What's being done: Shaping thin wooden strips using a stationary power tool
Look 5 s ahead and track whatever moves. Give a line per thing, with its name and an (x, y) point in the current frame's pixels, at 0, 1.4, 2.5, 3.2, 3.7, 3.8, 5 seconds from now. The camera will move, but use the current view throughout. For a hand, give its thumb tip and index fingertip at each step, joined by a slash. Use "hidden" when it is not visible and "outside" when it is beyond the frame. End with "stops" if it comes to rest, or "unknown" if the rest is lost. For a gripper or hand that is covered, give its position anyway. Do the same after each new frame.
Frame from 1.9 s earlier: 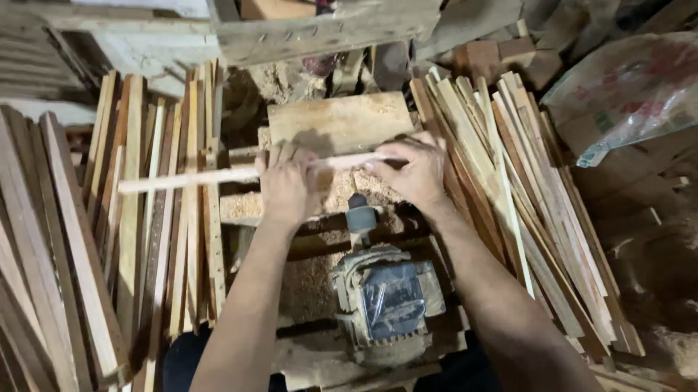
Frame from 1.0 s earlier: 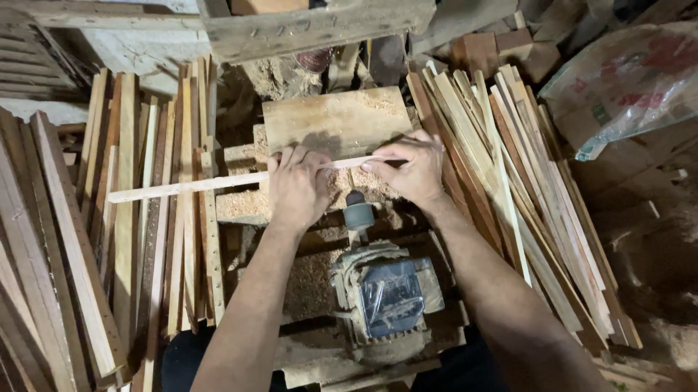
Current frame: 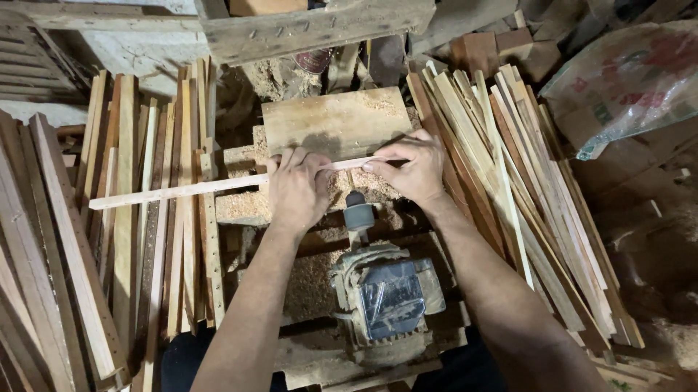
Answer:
thin pinkish wooden strip: (246, 181) (232, 182) (218, 187) (207, 185) (207, 185) (206, 185) (195, 191)

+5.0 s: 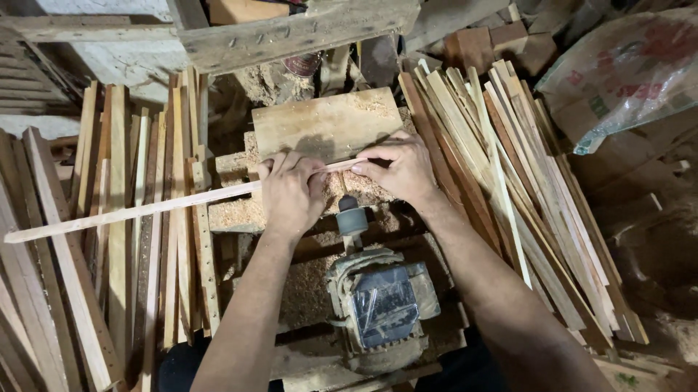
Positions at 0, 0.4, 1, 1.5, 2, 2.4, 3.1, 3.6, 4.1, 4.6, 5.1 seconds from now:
thin pinkish wooden strip: (185, 200) (182, 204) (170, 204) (168, 205) (176, 210) (171, 244) (10, 323) hidden hidden hidden hidden
left hand: (323, 176)/(320, 172) (319, 172)/(314, 165) (324, 175)/(321, 170) (324, 178)/(322, 173) (314, 177)/(307, 164) (190, 244)/(192, 241) outside (22, 327)/(10, 316) (311, 275)/(316, 237) (562, 253)/(553, 225) (584, 251)/(571, 229)
right hand: (357, 168)/(360, 159) (358, 166)/(358, 156) (349, 165)/(347, 156) (351, 171)/(350, 163) (349, 165)/(347, 157) (317, 181)/(316, 165) (52, 329)/(54, 326) (24, 335)/(2, 317) (329, 316)/(311, 257) (558, 215)/(558, 204) (557, 194)/(563, 198)

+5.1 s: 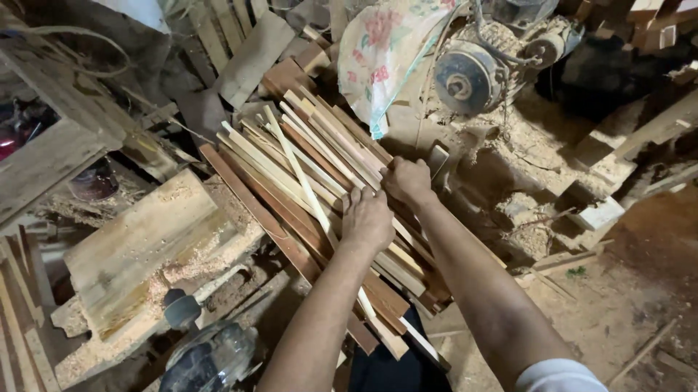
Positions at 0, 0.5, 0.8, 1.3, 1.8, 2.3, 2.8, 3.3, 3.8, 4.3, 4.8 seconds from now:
thin pale cream wooden strip: (390, 185) (389, 174) (284, 209) (94, 314) (117, 307) (129, 296) (134, 205) outside (166, 255) (196, 228) (225, 207)
left hand: (393, 217)/(380, 203) (362, 195)/(358, 197) (208, 192)/(215, 193) outside outside (3, 375)/(20, 369) (73, 329)/(114, 332) (25, 339)/(41, 322) (103, 313)/(80, 304) (121, 297)/(106, 292) (154, 276)/(147, 270)
right hand: (379, 171)/(392, 170) (371, 172)/(370, 160) (272, 224)/(274, 203) (186, 284)/(177, 267) (202, 264)/(192, 256) (207, 254)/(196, 241) (93, 278)/(106, 261) (81, 312)/(51, 306) (207, 239)/(194, 235) (189, 243)/(182, 234) (175, 257)/(168, 249)

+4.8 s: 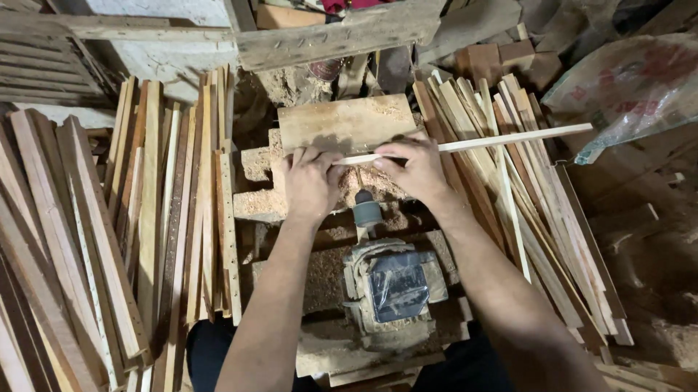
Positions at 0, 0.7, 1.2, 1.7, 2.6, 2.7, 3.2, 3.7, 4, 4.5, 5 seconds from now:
thin pale cream wooden strip: (447, 147) (450, 147) (449, 148) (449, 150) (449, 148) (449, 149) (440, 150) (440, 149) (439, 149) (431, 148) (408, 150)
left hand: (342, 170)/(340, 161) (344, 170)/(342, 163) (343, 170)/(342, 164) (345, 172)/(343, 166) (339, 173)/(338, 166) (340, 173)/(338, 166) (330, 171)/(333, 167) (336, 174)/(332, 168) (336, 174)/(333, 169) (329, 172)/(324, 164) (317, 173)/(312, 163)
right hand: (374, 164)/(377, 154) (374, 165)/(377, 155) (374, 165)/(379, 156) (373, 166)/(378, 156) (374, 163)/(382, 154) (374, 163)/(383, 155) (371, 162)/(378, 151) (371, 164)/(379, 154) (370, 164)/(379, 155) (374, 160)/(381, 147) (383, 159)/(391, 150)

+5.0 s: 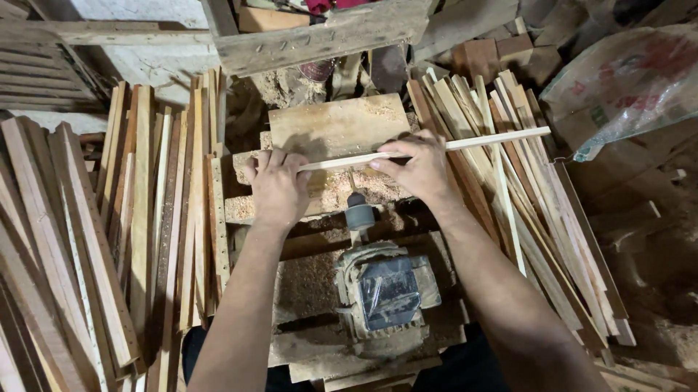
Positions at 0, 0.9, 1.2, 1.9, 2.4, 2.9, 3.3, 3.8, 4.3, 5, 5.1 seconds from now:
thin pale cream wooden strip: (400, 152) (375, 158) (373, 159) (372, 163) (359, 160) (357, 163) (347, 161) (343, 164) (342, 165) (330, 167) (330, 168)
left hand: (308, 176)/(303, 167) (330, 174)/(325, 167) (328, 174)/(324, 168) (328, 178)/(324, 172) (329, 174)/(325, 165) (328, 177)/(323, 169) (316, 174)/(313, 166) (328, 177)/(322, 169) stops

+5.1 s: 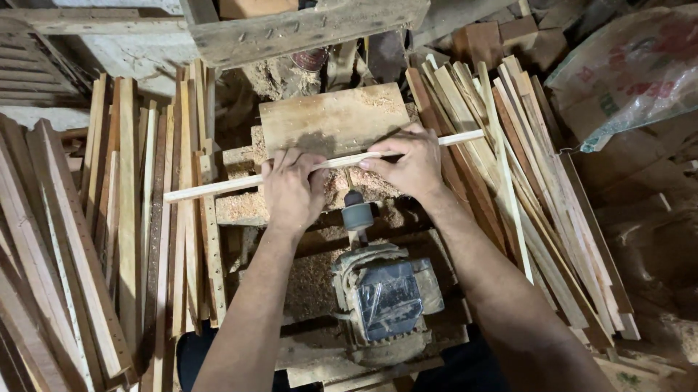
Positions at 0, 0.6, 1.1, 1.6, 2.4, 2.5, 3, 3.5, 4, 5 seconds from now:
thin pale cream wooden strip: (326, 164) (312, 164) (309, 168) (298, 168) (293, 174) (293, 171) (244, 176) (224, 183) (214, 185) (216, 185)
left hand: (323, 172)/(321, 167) (328, 172)/(323, 162) (322, 169)/(321, 165) (329, 171)/(323, 161) (324, 176)/(320, 170) (325, 174)/(320, 166) (302, 174)/(298, 164) (321, 172)/(318, 161) (328, 171)/(324, 163) (330, 172)/(325, 164)

